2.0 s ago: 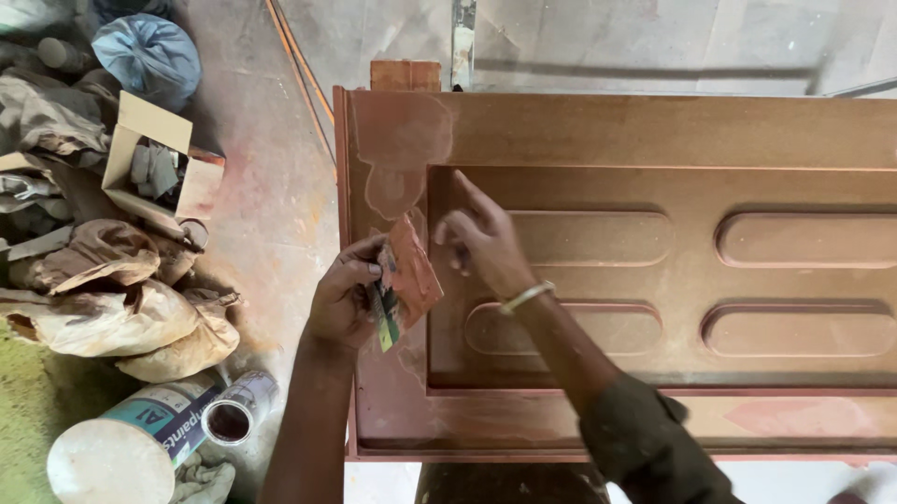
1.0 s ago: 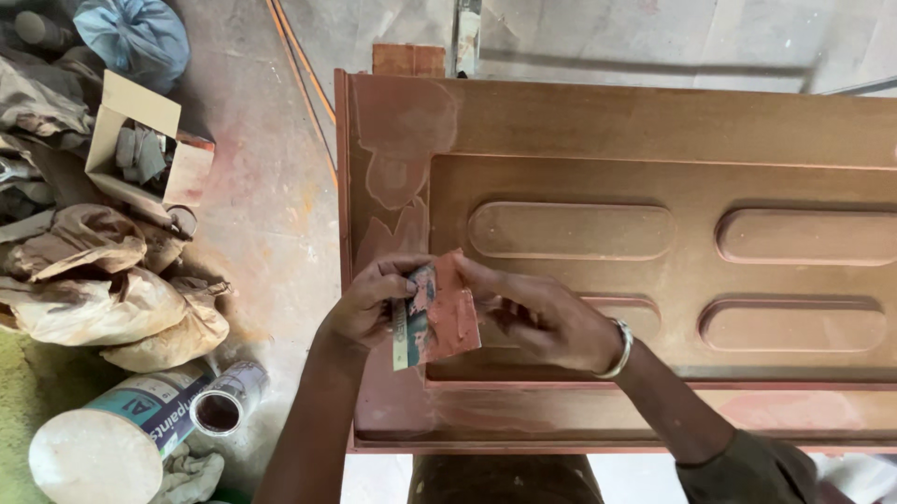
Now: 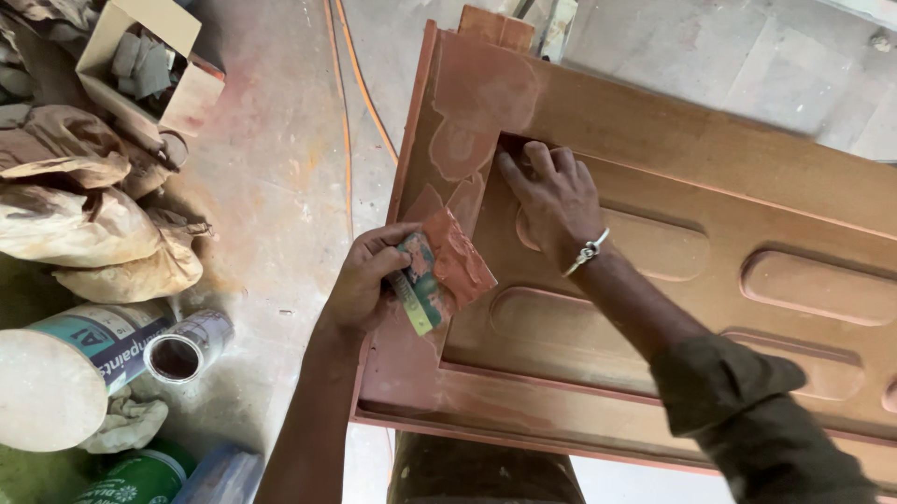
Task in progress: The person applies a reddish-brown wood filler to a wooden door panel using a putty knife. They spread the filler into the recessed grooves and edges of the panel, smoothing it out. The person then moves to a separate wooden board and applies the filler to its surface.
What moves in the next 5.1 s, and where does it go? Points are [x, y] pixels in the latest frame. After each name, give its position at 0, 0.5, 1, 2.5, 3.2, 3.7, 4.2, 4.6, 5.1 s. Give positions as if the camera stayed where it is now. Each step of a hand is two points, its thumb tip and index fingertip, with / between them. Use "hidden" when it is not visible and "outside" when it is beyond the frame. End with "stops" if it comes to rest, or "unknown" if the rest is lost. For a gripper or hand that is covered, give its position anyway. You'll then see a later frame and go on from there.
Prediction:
filler-coated putty knife blade: [440, 270] [443, 280] [438, 286] [394, 384] [503, 466] [586, 440] [634, 388] [612, 385] [501, 339]
left hand: [405, 255]/[425, 231] [408, 267]/[429, 238] [401, 278]/[419, 247] [357, 400]/[370, 359] [476, 454]/[497, 428] [560, 414]/[581, 392] [617, 360]/[636, 342] [608, 354]/[619, 344] [472, 322]/[492, 300]
right hand: [527, 204]/[500, 159] [534, 199]/[508, 165] [526, 268]/[486, 234] [508, 360]/[473, 351] [602, 473]/[545, 483] [668, 453]/[636, 426] [751, 428]/[745, 394] [707, 405]/[683, 387] [580, 269]/[574, 235]

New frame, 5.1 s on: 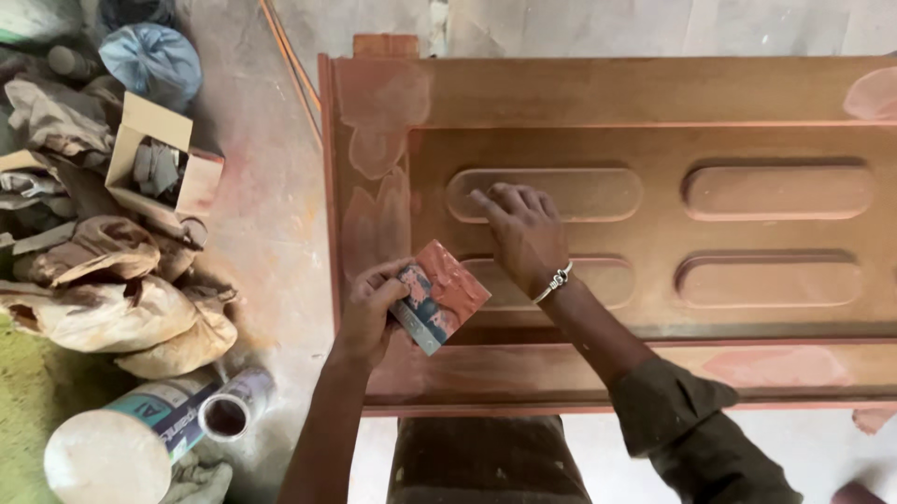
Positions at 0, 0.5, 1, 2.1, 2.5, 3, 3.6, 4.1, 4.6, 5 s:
filler-coated putty knife blade: [439, 295] [413, 277] [440, 254] [482, 292] [460, 281] [411, 285] [449, 287] [496, 285] [535, 294] [584, 334]
left hand: [406, 284]/[424, 262] [383, 261]/[405, 249] [412, 230]/[436, 217] [462, 265]/[483, 267] [438, 258]/[456, 252] [379, 272]/[399, 258] [415, 279]/[436, 262] [463, 276]/[482, 259] [505, 280]/[523, 271] [575, 305]/[588, 308]
right hand: [495, 216]/[478, 185] [494, 220]/[470, 184] [546, 226]/[541, 180] [607, 273]/[577, 230] [547, 313]/[529, 288] [484, 318]/[467, 279] [554, 317]/[544, 283] [560, 324]/[551, 288] [632, 321]/[632, 282] [663, 381]/[643, 341]

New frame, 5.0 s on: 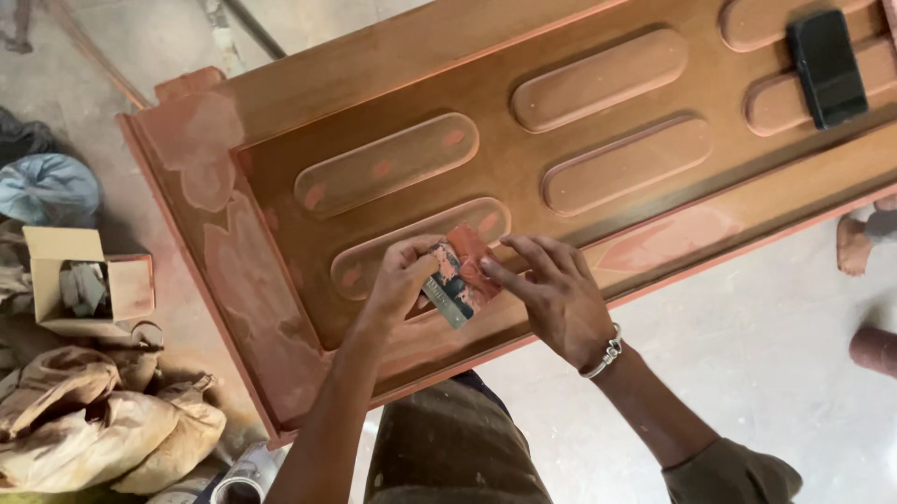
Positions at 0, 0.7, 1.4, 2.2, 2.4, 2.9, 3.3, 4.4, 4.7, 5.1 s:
filler-coated putty knife blade: [460, 277] [469, 228] [515, 196] [590, 198] [597, 195] [553, 166] [495, 167] [540, 135] [559, 140] [639, 164]
left hand: [439, 254]/[456, 252] [448, 210]/[463, 208] [489, 179]/[512, 171] [562, 182]/[580, 175] [571, 180]/[588, 172] [522, 153]/[537, 139] [466, 150]/[482, 140] [512, 120]/[529, 112] [532, 123]/[548, 121] [619, 130]/[638, 126]
right hand: [531, 289]/[487, 259] [584, 217]/[566, 173] [643, 192]/[633, 152] [728, 150]/[722, 118] [729, 165]/[719, 125] [623, 122]/[603, 85] [574, 135]/[548, 86] [647, 99]/[621, 61] [696, 66]/[690, 22] [705, 141]/[678, 86]

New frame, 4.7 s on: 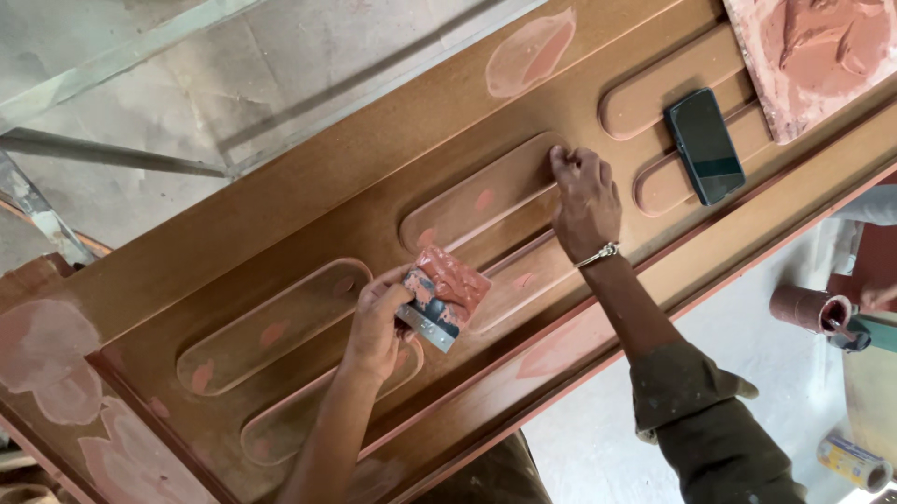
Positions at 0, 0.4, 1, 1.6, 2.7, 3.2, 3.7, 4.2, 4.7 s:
filler-coated putty knife blade: [443, 297] [521, 322] [666, 280] [629, 265] [623, 213] [610, 223] [518, 253] [705, 151] [862, 35]
black smartphone: [704, 147] [704, 147] [704, 147] [704, 147] [704, 147] [681, 141] [415, 149] [428, 151] [428, 151]
square mixing board with filler: [819, 49] [819, 49] [819, 49] [819, 49] [819, 49] [819, 49] [819, 49] [819, 49] [820, 11]
left hand: [412, 286]/[429, 276] [498, 289]/[517, 277] [652, 250]/[661, 248] [602, 253]/[613, 238] [598, 201]/[607, 186] [581, 212]/[597, 197] [486, 251]/[493, 213] [675, 145]/[681, 128] [825, 42]/[834, 37]
right hand: [568, 187]/[554, 149] [577, 301]/[538, 270] [733, 277]/[711, 265] [658, 151]/[635, 118] [690, 216]/[689, 181] [696, 174]/[758, 95] [464, 176]/[455, 88] [884, 83]/outside outside

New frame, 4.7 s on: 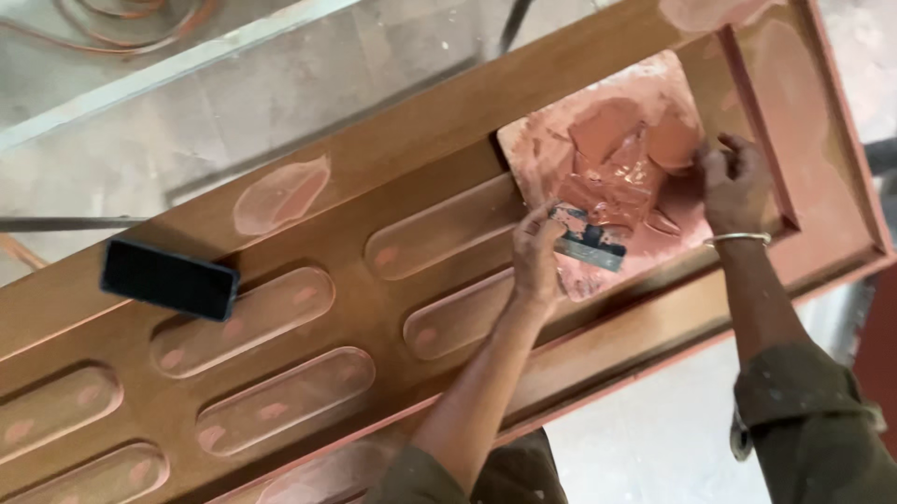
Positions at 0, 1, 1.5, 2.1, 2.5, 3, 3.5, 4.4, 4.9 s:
filler-coated putty knife blade: [598, 224] [233, 498] [384, 376] [444, 321] [473, 334] [429, 348] [497, 328] [576, 299] [577, 288]
square mixing board with filler: [614, 174] [278, 441] [266, 420] stops
left hand: [563, 225]/[572, 221] outside/[197, 496] [349, 383]/[352, 352] [415, 318]/[428, 300] [450, 317]/[462, 305] [402, 341]/[417, 329] [468, 315]/[481, 303] [548, 287]/[561, 276] [548, 278]/[560, 263]
right hand: [711, 158]/[720, 143] [346, 444]/[354, 408] [501, 244]/[489, 208] [526, 263]/[489, 237] [534, 356]/[494, 342] [541, 349]/[510, 309] [624, 299]/[613, 263] [744, 238]/[741, 206] [751, 245]/[736, 207]

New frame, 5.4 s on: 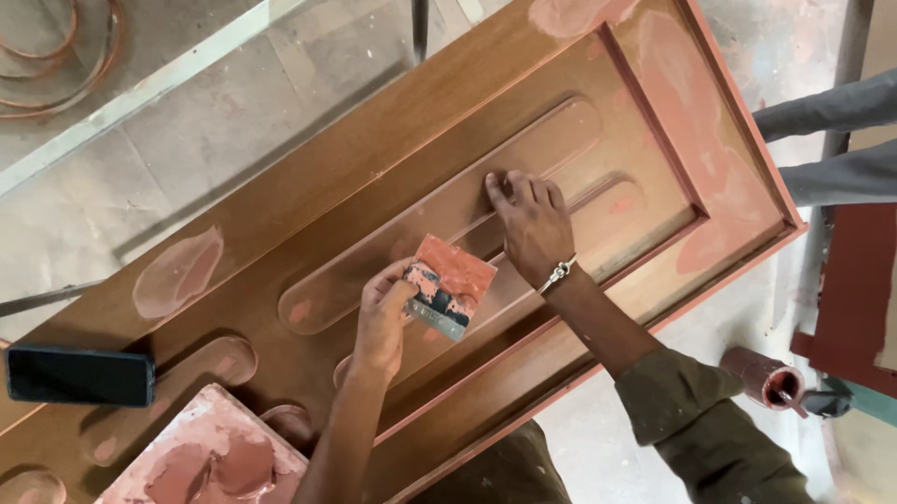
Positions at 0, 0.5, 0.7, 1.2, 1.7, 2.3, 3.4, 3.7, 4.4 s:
filler-coated putty knife blade: [448, 287] [447, 279] [440, 280] [470, 314] [534, 417] outside [325, 466] [384, 421] [891, 374]
square mixing board with filler: [207, 465] [207, 465] [207, 465] [207, 465] [207, 465] [207, 465] [251, 467] [268, 483] [747, 301]
left hand: [413, 283]/[427, 264] [415, 272]/[428, 258] [409, 272]/[425, 255] [437, 293]/[456, 278] [508, 396]/[527, 372] outside/[549, 490] outside outside [802, 411]/[786, 387]
right hand: [511, 212]/[489, 174] [528, 217]/[495, 187] [590, 150]/[585, 118] [564, 287]/[519, 250] [615, 400]/[563, 390] outside [337, 463]/[329, 460] [394, 432]/[389, 425] outside

